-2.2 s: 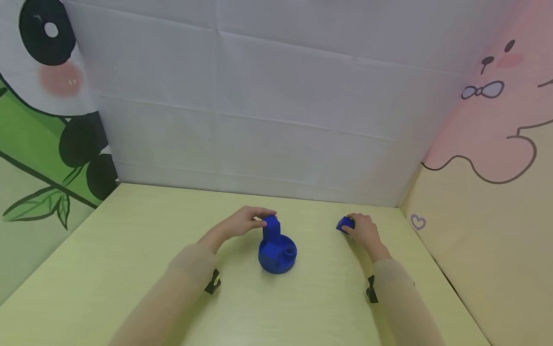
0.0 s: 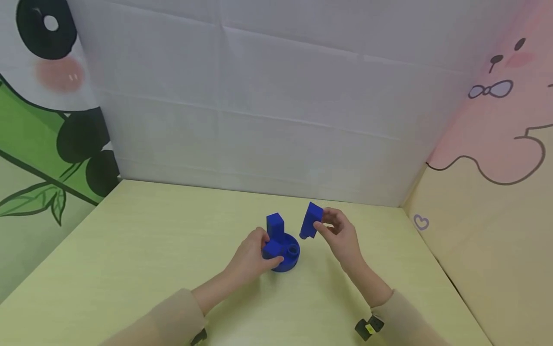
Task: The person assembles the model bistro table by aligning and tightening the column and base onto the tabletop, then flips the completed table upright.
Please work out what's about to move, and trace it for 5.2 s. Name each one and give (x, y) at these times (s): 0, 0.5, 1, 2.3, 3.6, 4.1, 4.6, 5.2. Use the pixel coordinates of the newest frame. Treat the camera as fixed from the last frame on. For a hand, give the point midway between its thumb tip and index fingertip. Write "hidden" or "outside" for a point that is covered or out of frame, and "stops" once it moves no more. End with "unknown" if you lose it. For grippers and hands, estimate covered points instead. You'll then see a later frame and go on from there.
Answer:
blue model table leg: (311, 220) (297, 234) (291, 237) (288, 240) (289, 238) (295, 236) stops
left hand: (268, 250) (261, 248) (257, 244) stops
right hand: (310, 218) (295, 232) (287, 235) (283, 236) (279, 231) (286, 232) stops

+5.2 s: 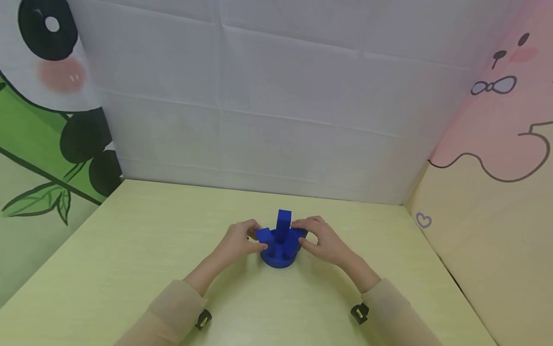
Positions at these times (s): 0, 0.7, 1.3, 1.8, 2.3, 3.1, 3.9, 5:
right hand: (288, 232) (290, 242) (291, 241) (290, 245) (286, 246) (288, 242) (282, 237) (281, 236)

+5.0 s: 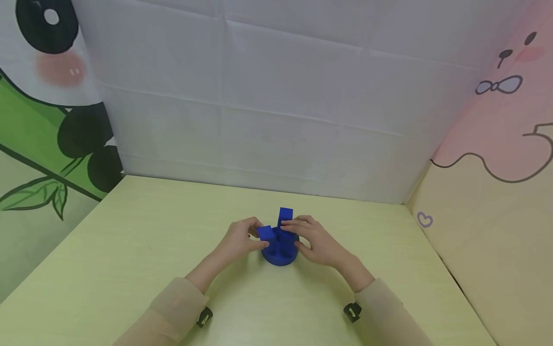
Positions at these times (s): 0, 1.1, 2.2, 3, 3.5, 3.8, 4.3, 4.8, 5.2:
round blue model tabletop with legs: (280, 248) (279, 248) (281, 248) (281, 249) (281, 249) (280, 248) (282, 243) (285, 237) (285, 240)
blue model table leg: (289, 238) (295, 235) (300, 238) (301, 242) (300, 242) (299, 242) (300, 232) (305, 219) (305, 221)
left hand: (259, 236) (258, 236) (259, 237) (260, 238) (260, 237) (259, 237) (265, 223) (269, 209) (269, 209)
right hand: (280, 235) (287, 233) (290, 235) (292, 241) (291, 240) (290, 241) (294, 240) (287, 244) (288, 245)

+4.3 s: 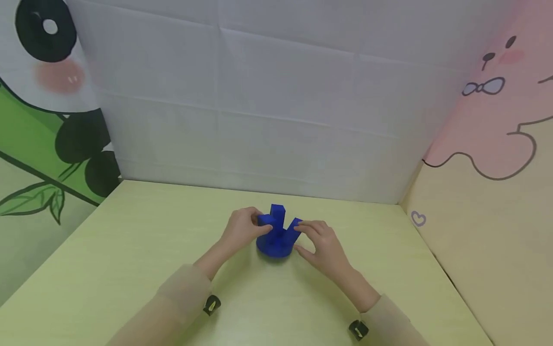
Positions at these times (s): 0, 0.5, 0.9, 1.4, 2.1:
blue model table leg: (293, 231) (297, 218) (297, 219) (302, 217) hidden
left hand: (260, 222) (263, 209) (262, 209) (258, 212) (258, 241)

